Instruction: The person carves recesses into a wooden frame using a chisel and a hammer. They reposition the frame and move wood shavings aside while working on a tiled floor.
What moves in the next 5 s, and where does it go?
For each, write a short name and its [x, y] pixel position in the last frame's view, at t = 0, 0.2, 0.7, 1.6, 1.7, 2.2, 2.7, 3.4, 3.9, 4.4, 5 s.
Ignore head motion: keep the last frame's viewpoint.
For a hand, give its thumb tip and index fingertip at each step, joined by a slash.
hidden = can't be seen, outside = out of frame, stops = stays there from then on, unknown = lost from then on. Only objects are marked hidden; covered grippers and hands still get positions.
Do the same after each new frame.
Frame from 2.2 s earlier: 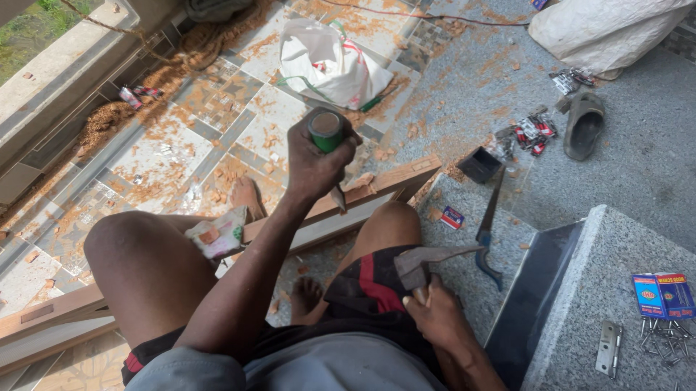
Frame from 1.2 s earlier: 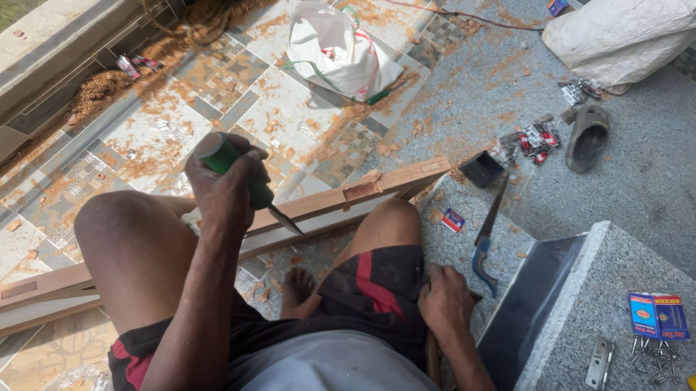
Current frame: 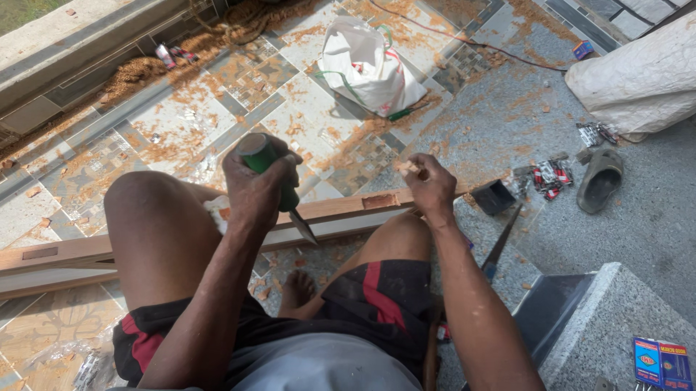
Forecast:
green-handled chisel: [283, 190] [286, 189] [333, 177] [341, 188] [343, 191] [355, 196] hidden hidden [390, 169] [401, 154] [356, 200]
adze hammer with wooden handle: [434, 331] [434, 331] [440, 334] [564, 278] [572, 277] [432, 181] [333, 193] [325, 203] [508, 238] [453, 322] [405, 326]
small wood chip: [407, 167] [446, 193] hidden hidden hidden hidden hidden hidden hidden hidden hidden
left hand: [290, 161]/[287, 153] [291, 157]/[286, 146] [325, 140]/[323, 138] [322, 168]/[321, 167] [326, 173]/[323, 171] [357, 183]/[348, 174] [353, 193]/[340, 180] [359, 190]/[348, 172] [424, 167]/[413, 166] [401, 127]/[393, 119] [344, 190]/[337, 181]
right hand: [404, 179]/[416, 158] [444, 199]/[470, 176] [431, 324]/[436, 325] [520, 266]/[538, 248] [520, 241]/[530, 224] [380, 188]/[401, 156] [319, 196]/[329, 178] [307, 195]/[304, 167] [453, 232]/[471, 212] [424, 317]/[436, 319] [383, 329]/[404, 322]

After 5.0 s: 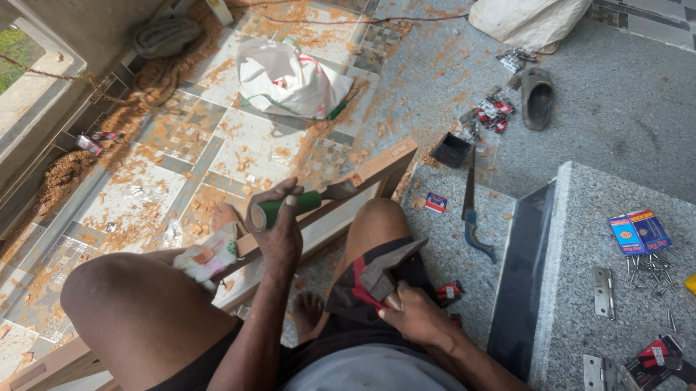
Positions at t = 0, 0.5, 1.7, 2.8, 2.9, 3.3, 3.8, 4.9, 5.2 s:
green-handled chisel: [304, 202] [309, 194] [266, 224] [284, 220] [275, 226] hidden hidden hidden [370, 116]
adze hammer with wooden handle: [394, 295] [306, 136] [222, 173] [297, 185] [259, 184] [309, 193] [305, 190] [357, 172] [435, 241]
left hand: [290, 197]/[280, 192] [308, 185]/[298, 183] [297, 198]/[286, 196] [313, 200]/[295, 189] [313, 199]/[296, 188] [308, 197]/[297, 185] [312, 196]/[297, 187] [331, 169]/[318, 156] [392, 112]/[381, 116]
right hand: [382, 310]/[400, 296] [307, 168]/[320, 127] [238, 188]/[221, 148] [278, 194]/[275, 172] [258, 195]/[254, 170] [294, 195]/[293, 178] [295, 193]/[292, 177] [355, 182]/[356, 161] [416, 254]/[433, 235]

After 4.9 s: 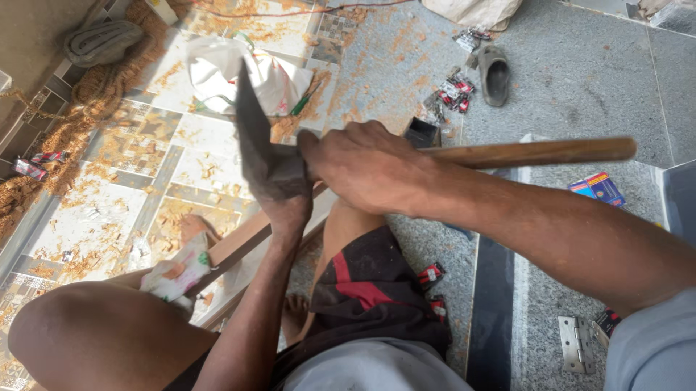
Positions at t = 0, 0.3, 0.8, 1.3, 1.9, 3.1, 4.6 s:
green-handled chisel: hidden [334, 105] [321, 126] [312, 144] [346, 95] [289, 152] [329, 108]
adze hammer with wooden handle: [326, 163] [413, 224] [364, 291] [364, 294] [412, 205] [407, 144] [385, 79]
left hand: [300, 163]/[285, 151] [356, 99]/[346, 104] [334, 104]/[330, 106] [321, 124]/[316, 125] [374, 85]/[357, 87] [300, 126]/[295, 126] [352, 102]/[339, 97]
right hand: [326, 174]/[324, 152] [395, 239]/[410, 218] [363, 308]/[376, 291] [361, 311]/[374, 291] [400, 222]/[415, 200] [405, 166]/[418, 142] [397, 106]/[406, 75]

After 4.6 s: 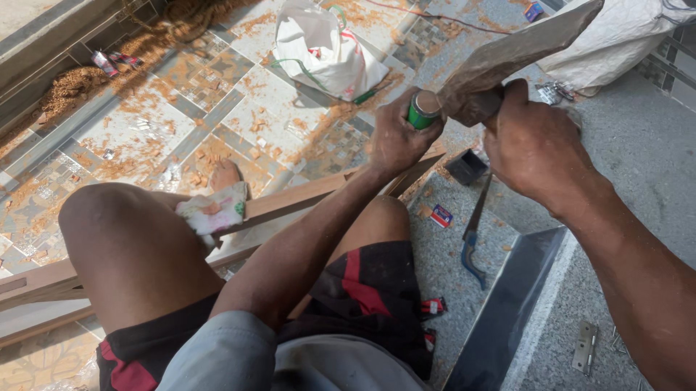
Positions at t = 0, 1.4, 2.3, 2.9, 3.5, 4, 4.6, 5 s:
green-handled chisel: [419, 115] [375, 112] [407, 118] [413, 117] [412, 119] [416, 111] [420, 114] [415, 136]
adze hammer with wooden handle: [489, 106] [373, 305] [372, 303] [372, 306] [505, 190] [469, 103] [470, 100] [479, 136]
left hand: [446, 118]/[434, 108] [414, 87]/[399, 87] [444, 94]/[421, 94] [449, 100]/[427, 98] [447, 105]/[429, 102] [447, 110]/[432, 90] [454, 111]/[446, 91] [452, 137]/[451, 112]
right hand: [490, 138]/[514, 110] [367, 324]/[383, 308] [366, 321]/[382, 306] [366, 322]/[384, 306] [478, 216]/[505, 195] [479, 128]/[496, 103] [485, 126]/[497, 99] [476, 160]/[500, 135]

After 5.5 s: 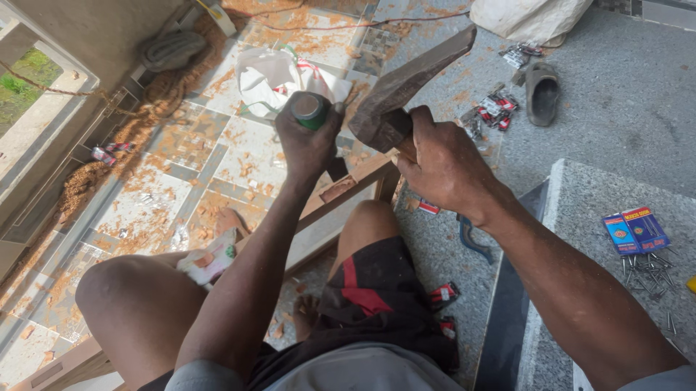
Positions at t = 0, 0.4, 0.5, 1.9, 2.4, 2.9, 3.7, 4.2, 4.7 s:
green-handled chisel: [321, 133] [328, 137] [330, 137] [348, 126] [344, 132] [339, 129] [323, 144] [322, 141] [329, 137]
adze hammer with wooden handle: [400, 136] [408, 145] [410, 148] [444, 79] [407, 134] [414, 174] [360, 121] [401, 63] [374, 128]
left hand: [339, 105]/[327, 113] [346, 108]/[335, 115] [349, 107]/[337, 114] [373, 113]/[358, 112] [367, 122]/[355, 117] [362, 118]/[348, 116] [351, 127]/[337, 115] [346, 124]/[331, 120] [351, 134]/[340, 124]
right hand: [401, 161]/[414, 124] [409, 167]/[424, 138] [411, 167]/[425, 141] [415, 106]/[434, 62] [405, 155]/[422, 129] [410, 194]/[426, 166] [376, 138]/[381, 115] [369, 80]/[385, 36] [376, 151]/[386, 122]

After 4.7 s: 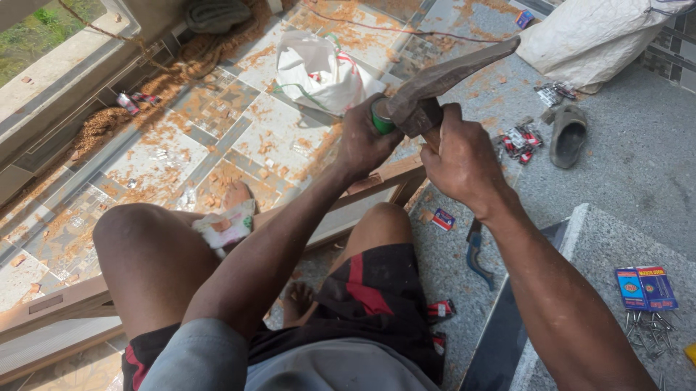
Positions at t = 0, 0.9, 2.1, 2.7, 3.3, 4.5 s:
green-handled chisel: [380, 124] [372, 125] [370, 137] [366, 131] stops
adze hammer with wooden handle: [428, 125] [446, 160] [426, 145] [449, 173] [443, 180] [447, 118]
left hand: [403, 126]/[395, 113] [395, 121]/[381, 115] [398, 140]/[391, 128] [396, 122]/[383, 118] [391, 125]/[378, 122] [392, 131]/[380, 118]
right hand: [424, 148]/[443, 121] [439, 180]/[459, 158] [423, 167]/[444, 134] [439, 193]/[462, 147] [434, 197]/[458, 155] [424, 148]/[441, 129]

